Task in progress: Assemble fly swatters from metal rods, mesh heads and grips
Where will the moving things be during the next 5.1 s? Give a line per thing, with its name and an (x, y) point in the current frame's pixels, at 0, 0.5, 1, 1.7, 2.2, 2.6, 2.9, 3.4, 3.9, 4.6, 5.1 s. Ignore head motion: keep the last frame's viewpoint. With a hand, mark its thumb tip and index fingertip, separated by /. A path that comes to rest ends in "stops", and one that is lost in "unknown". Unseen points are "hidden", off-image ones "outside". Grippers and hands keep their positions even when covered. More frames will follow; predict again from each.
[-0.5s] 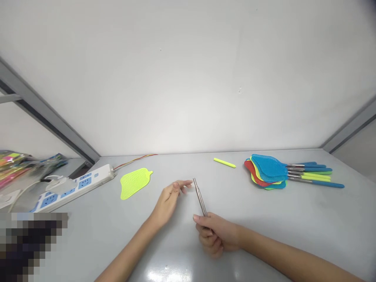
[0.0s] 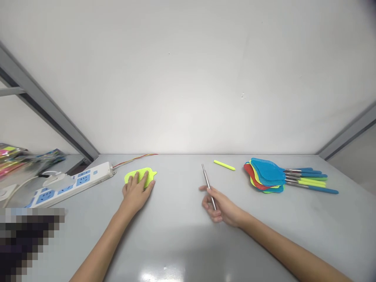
silver metal rod: (209, 187) (204, 192) (204, 191) (204, 198) (207, 195) (205, 200) (206, 203) (206, 203) (209, 202) (211, 205) (212, 205)
neon yellow mesh swatter head: (140, 177) (163, 182) (167, 180) (164, 185) (163, 189) (161, 192) (163, 194) (164, 193) (166, 196) (169, 198) (170, 197)
left hand: (153, 181)/(148, 173) (174, 190)/(173, 179) (175, 191)/(176, 178) (165, 182)/(164, 173) (159, 179)/(163, 179) (162, 181)/(160, 181) (166, 184)/(159, 186) (166, 183)/(159, 188) (167, 186)/(160, 189) (170, 188)/(162, 193) (171, 186)/(163, 190)
right hand: (208, 189)/(201, 191) (208, 196)/(199, 189) (208, 197)/(199, 188) (209, 204)/(200, 196) (211, 202)/(201, 193) (216, 208)/(202, 200) (216, 209)/(203, 204) (215, 207)/(203, 202) (218, 207)/(206, 203) (219, 210)/(205, 205) (219, 211)/(205, 205)

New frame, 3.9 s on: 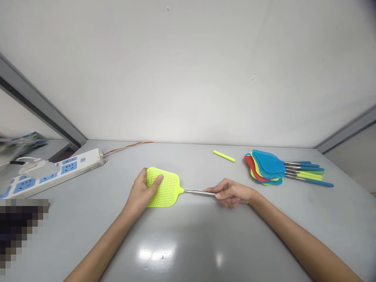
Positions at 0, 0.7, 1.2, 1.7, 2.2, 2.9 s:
silver metal rod: (208, 193) (210, 196) (211, 197) (214, 198) (218, 201) (210, 193)
neon yellow mesh swatter head: (163, 188) (166, 190) (167, 189) (165, 198) (174, 202) (159, 196)
left hand: (164, 176)/(156, 179) (167, 178)/(158, 183) (168, 177)/(159, 181) (170, 183)/(174, 188) (183, 191)/(181, 190) (166, 182)/(170, 184)
right hand: (217, 199)/(204, 194) (219, 202)/(204, 196) (218, 203)/(204, 196) (218, 202)/(211, 206) (217, 203)/(214, 209) (219, 164)/(217, 158)

